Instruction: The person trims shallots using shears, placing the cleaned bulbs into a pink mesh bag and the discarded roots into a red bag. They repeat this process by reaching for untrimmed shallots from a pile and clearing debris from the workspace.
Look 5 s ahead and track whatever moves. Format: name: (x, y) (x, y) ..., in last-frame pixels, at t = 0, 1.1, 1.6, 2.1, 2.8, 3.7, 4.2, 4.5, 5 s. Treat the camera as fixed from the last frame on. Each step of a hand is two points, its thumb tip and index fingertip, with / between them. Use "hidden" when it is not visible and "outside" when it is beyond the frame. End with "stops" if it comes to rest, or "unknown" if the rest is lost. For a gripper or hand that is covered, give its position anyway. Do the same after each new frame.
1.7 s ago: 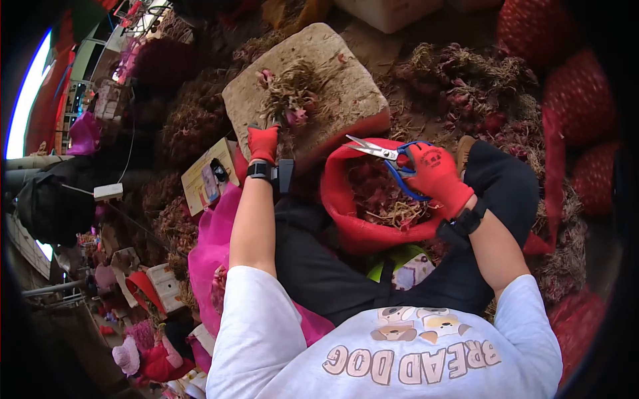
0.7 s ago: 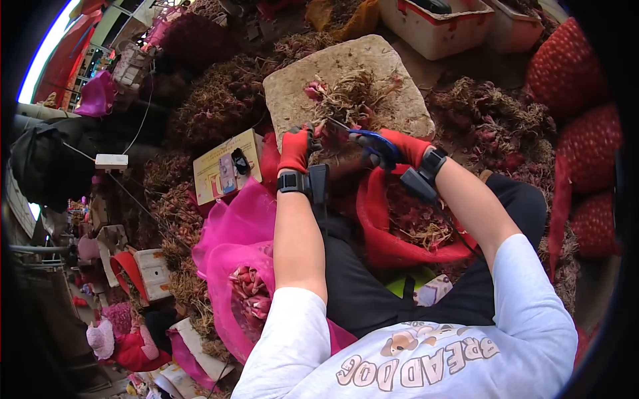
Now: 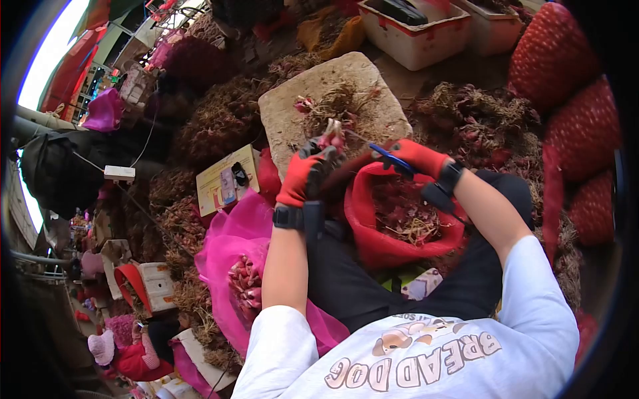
blue-handled shears: (377, 150) (425, 204) (415, 210) (447, 188) (424, 201) (442, 221) (442, 229) stops
small shallot cluster: (332, 138) (403, 215) (400, 221) (419, 198) (411, 221) (393, 200) (407, 215) (402, 217) (400, 218)
left hand: (332, 149)/(334, 140) (403, 226)/(401, 215) (403, 227)/(405, 223) (401, 222)/(400, 213) (412, 227)/(414, 213) (384, 205)/(388, 198) (402, 212)/(409, 215) (399, 215)/(406, 220) (394, 213)/(403, 216)
right hand: (380, 156)/(387, 168) (419, 224)/(415, 222) (414, 227)/(415, 220) (439, 199)/(431, 199) (422, 217)/(421, 215) (447, 238)/(455, 222) (442, 249)/(450, 235) (438, 250)/(452, 231) (442, 248)/(452, 237)

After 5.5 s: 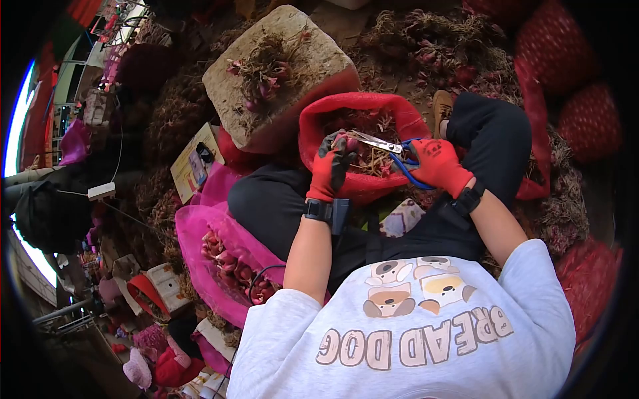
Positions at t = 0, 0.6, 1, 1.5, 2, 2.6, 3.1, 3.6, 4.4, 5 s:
blue-handled shears: (397, 151) (397, 157) (396, 155) (399, 137) (389, 125) (387, 143) (390, 149) (390, 148) (393, 149) (391, 127)
small shallot cluster: (345, 143) (351, 144) (356, 148) (359, 145) (376, 154) (348, 133) (353, 140) (353, 141) (349, 137) (374, 142)
left hand: (342, 140)/(345, 133) (350, 144)/(348, 134) (355, 150)/(358, 142) (356, 150)/(353, 134) (380, 168)/(378, 144) (345, 135)/(350, 127) (349, 137)/(351, 129) (356, 144)/(359, 138) (354, 140)/(344, 122) (370, 157)/(366, 133)
right hand: (398, 166)/(415, 151) (401, 169)/(416, 161) (401, 166)/(416, 160) (399, 148)/(404, 159) (386, 141)/(382, 135) (389, 162)/(402, 145) (398, 163)/(408, 154) (391, 165)/(406, 148) (396, 163)/(410, 155) (386, 147)/(383, 143)

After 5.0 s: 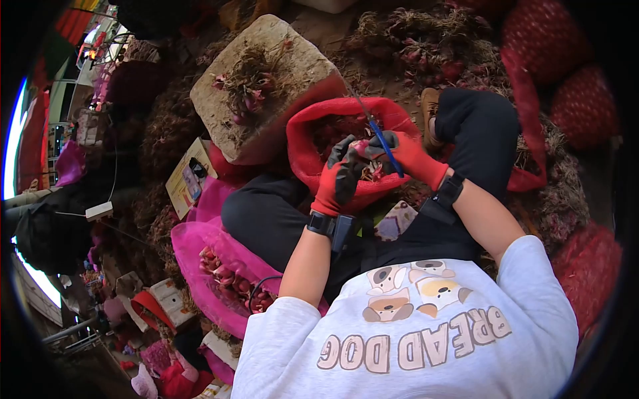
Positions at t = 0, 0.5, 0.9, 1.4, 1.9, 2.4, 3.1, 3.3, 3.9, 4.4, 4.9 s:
blue-handled shears: (376, 132) (370, 133) (374, 145) (383, 144) (376, 139) (379, 133) (376, 152) (378, 151) (377, 150) (374, 132) (354, 152)
small shallot cluster: (360, 148) (358, 149) (335, 142) (338, 144) (342, 151) (346, 153) (327, 148) (331, 149) (336, 150) (366, 153) (354, 169)
left hand: (358, 163)/(352, 139) (350, 161)/(354, 136) (328, 150)/(329, 132) (332, 146)/(330, 129) (334, 152)/(348, 140) (341, 152)/(357, 145) (317, 155)/(330, 137) (320, 153)/(329, 137) (328, 148)/(331, 132) (372, 168)/(365, 142) (361, 179)/(363, 173)
right hand: (372, 152)/(370, 149) (372, 145)/(374, 140) (374, 162)/(381, 150) (391, 157)/(400, 147) (376, 152)/(376, 146) (377, 143)/(378, 136) (376, 164)/(388, 157) (384, 164)/(393, 151) (380, 162)/(393, 152) (372, 148)/(368, 147) (363, 172)/(356, 146)

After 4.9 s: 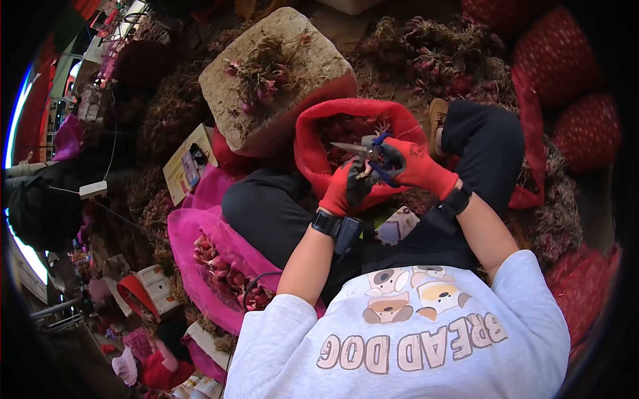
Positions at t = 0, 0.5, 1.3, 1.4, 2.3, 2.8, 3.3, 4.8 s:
blue-handled shears: (368, 153) (390, 133) (384, 133) (390, 131) (395, 124) (393, 125) (404, 119) (410, 105)
small shallot cluster: (364, 170) (381, 141) (376, 152) (382, 151) (386, 149) (384, 147) (391, 147) hidden
left hand: (369, 181)/(372, 175) (372, 159)/(374, 146) (372, 168)/(376, 153) (369, 159)/(373, 144) (386, 169)/(382, 156) (388, 172)/(387, 155) (385, 173)/(386, 162) (218, 230)/(206, 207)
right hand: (375, 174)/(370, 147) (387, 147)/(385, 138) (388, 151)/(382, 149) (391, 143)/(385, 145) (392, 137)/(380, 137) (389, 135)/(379, 137) (395, 128)/(388, 139) (400, 117)/(389, 121)

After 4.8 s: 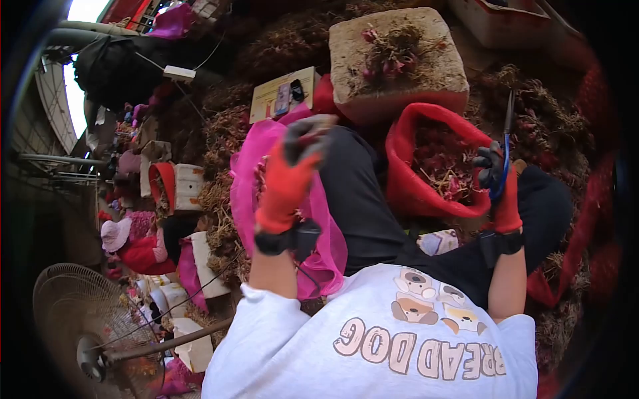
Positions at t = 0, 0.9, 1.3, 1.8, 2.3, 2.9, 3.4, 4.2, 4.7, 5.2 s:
blue-handled shears: (506, 145) (469, 123) (454, 113) (462, 103) (487, 183) (502, 171) (467, 194) (471, 195) (477, 160) (473, 167)
small shallot cluster: hidden (372, 77) (370, 77) (370, 49) (441, 145) (445, 160) (441, 149) (442, 158) (452, 176) (452, 156)
left hand: (323, 145)/(321, 122) (365, 71)/(368, 74) (374, 79)/(357, 76) (366, 46)/(367, 45) (440, 148)/(447, 146) (443, 165)/(446, 166) (441, 150)/(443, 154) (441, 164)/(446, 159) (444, 181)/(455, 152) (450, 169)/(454, 160)
right hand: (495, 149)/(485, 148) (476, 139)/(484, 129) (455, 124)/(462, 118) (463, 112)/(459, 115) (488, 200)/(485, 199) (485, 173)/(481, 167) (469, 207)/(464, 216) (467, 204)/(465, 207) (468, 183)/(464, 175) (461, 181)/(465, 171)

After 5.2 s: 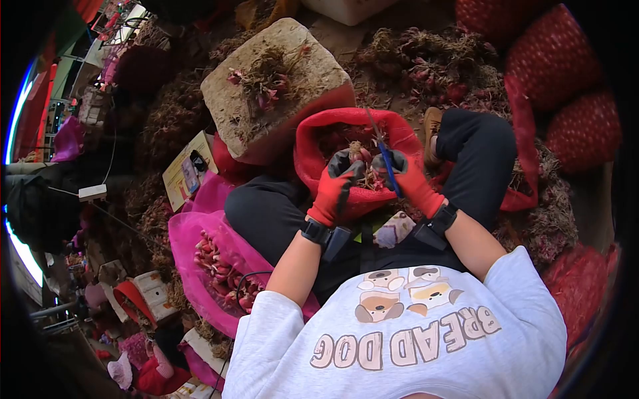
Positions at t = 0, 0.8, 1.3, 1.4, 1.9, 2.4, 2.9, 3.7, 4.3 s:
blue-handled shears: (383, 153) (388, 154) (385, 170) (385, 169) (379, 170) (384, 174) (372, 181) (371, 184) (381, 177)
small shallot cluster: (358, 155) (347, 155) (349, 158) (348, 158) (345, 155) (349, 164) (341, 165) (351, 175) (343, 158)
left hand: (362, 169)/(362, 158) (339, 164)/(347, 151) (351, 162)/(352, 150) (352, 161)/(350, 148) (339, 155)/(345, 148) (336, 156)/(346, 156) (327, 160)/(328, 152) (335, 157)/(348, 162) (333, 151)/(342, 151)
right hand: (378, 173)/(378, 160) (385, 170)/(387, 158) (391, 188)/(401, 170) (390, 188)/(397, 177) (383, 188)/(393, 178) (382, 198)/(402, 173) (371, 199)/(389, 189) (372, 196)/(388, 188) (380, 190)/(391, 190)

